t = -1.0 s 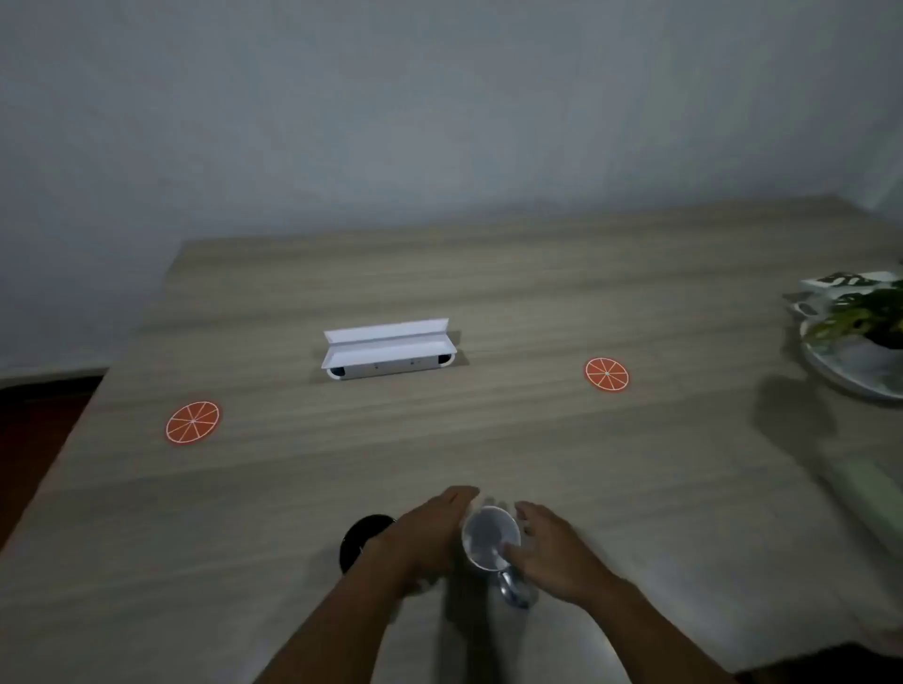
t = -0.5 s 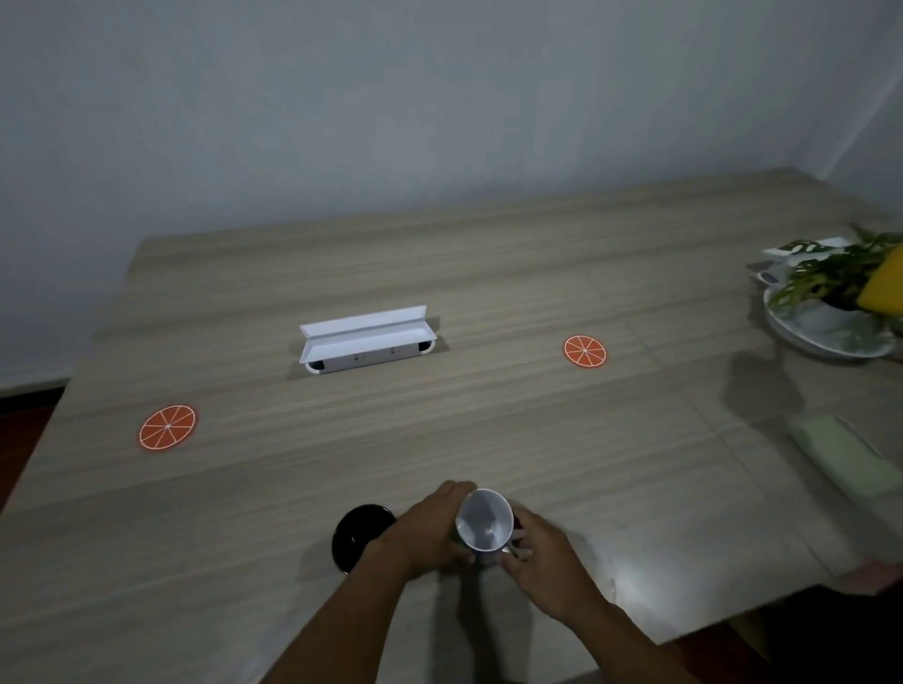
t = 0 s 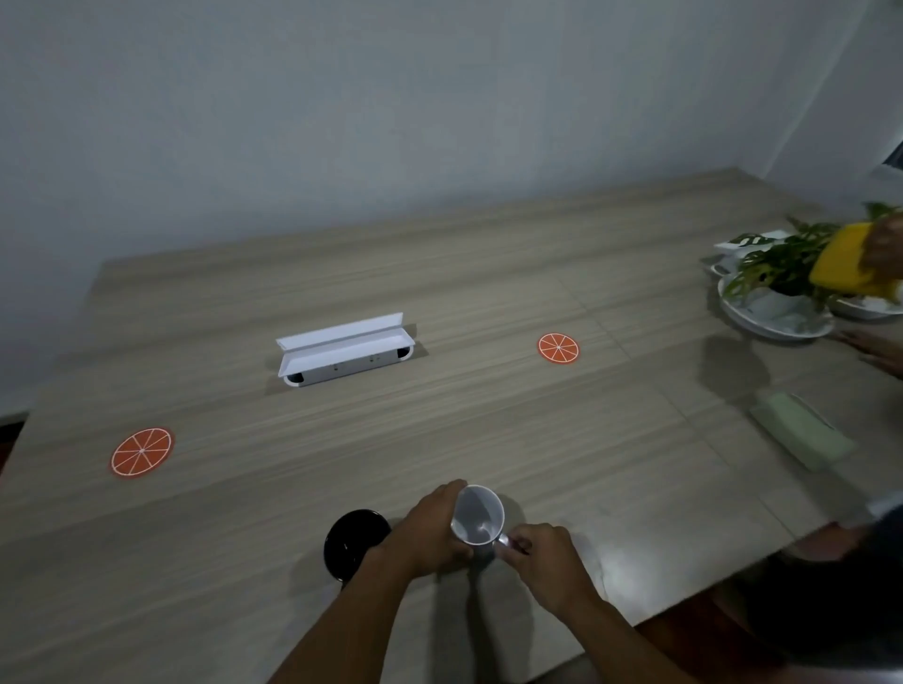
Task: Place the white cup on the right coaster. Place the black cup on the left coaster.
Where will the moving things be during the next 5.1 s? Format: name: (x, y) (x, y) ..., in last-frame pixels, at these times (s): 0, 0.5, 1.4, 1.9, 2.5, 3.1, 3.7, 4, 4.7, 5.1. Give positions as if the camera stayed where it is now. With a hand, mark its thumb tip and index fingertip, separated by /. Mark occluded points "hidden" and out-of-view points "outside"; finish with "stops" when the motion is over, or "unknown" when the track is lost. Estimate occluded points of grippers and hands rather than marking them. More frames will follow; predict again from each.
white cup: (477, 518) (480, 520) (525, 422) (544, 361) (566, 333) stops
left hand: (482, 553)/(464, 494) (491, 557)/(470, 492) (500, 455)/(460, 417) (502, 447)/(459, 421) (502, 451)/(459, 425) (501, 450)/(457, 423) (489, 500)/(451, 468) (476, 562)/(441, 523) (376, 618)/(349, 602) (363, 596)/(349, 587)
right hand: (498, 547)/(526, 566) (497, 551)/(526, 572) (547, 438)/(569, 450) (554, 370)/(560, 384) (575, 340)/(581, 354) (572, 344)/(577, 355) (541, 465)/(537, 451) (516, 506)/(509, 479) (445, 565)/(454, 505) (443, 565)/(453, 506)

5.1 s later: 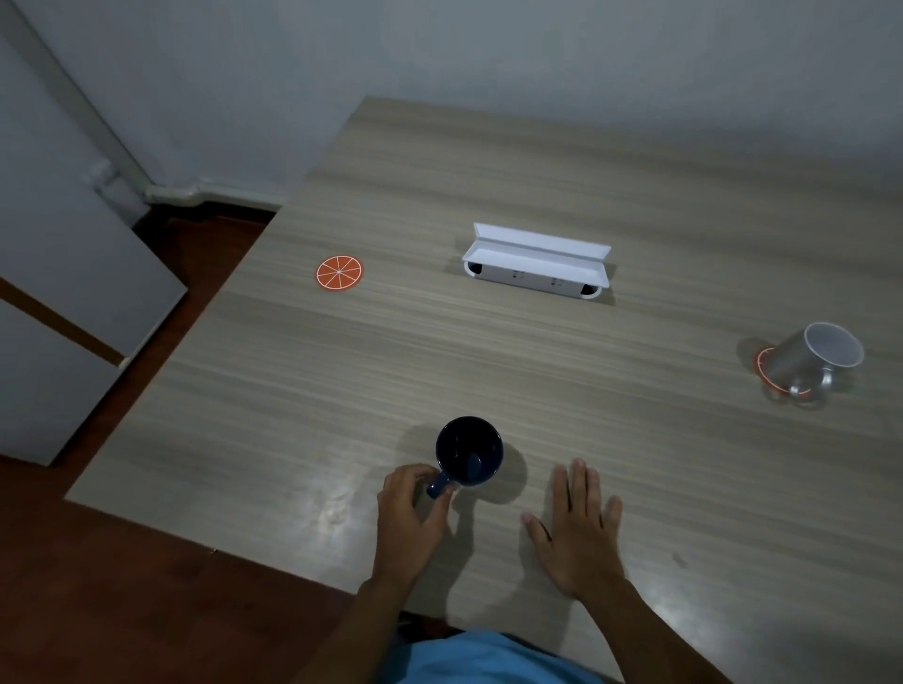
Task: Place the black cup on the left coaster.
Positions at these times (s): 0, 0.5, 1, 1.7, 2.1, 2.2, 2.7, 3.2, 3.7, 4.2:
black cup: (468, 450) (475, 448) (473, 448) (399, 370) (356, 296) (349, 284) (336, 262) (330, 261) (337, 253) (336, 249)
left hand: (454, 491)/(446, 476) (458, 486)/(450, 488) (453, 479)/(458, 502) (374, 394)/(388, 409) (342, 315)/(355, 319) (337, 302)/(349, 305) (328, 281)/(337, 283) (322, 279)/(330, 281) (332, 273)/(337, 273) (332, 271)/(338, 269)
right hand: (532, 511)/(567, 467) (533, 510)/(566, 466) (530, 515)/(564, 471) (481, 473)/(520, 431) (476, 465)/(513, 445) (477, 466)/(514, 445) (481, 471)/(518, 440) (481, 472)/(521, 434) stops

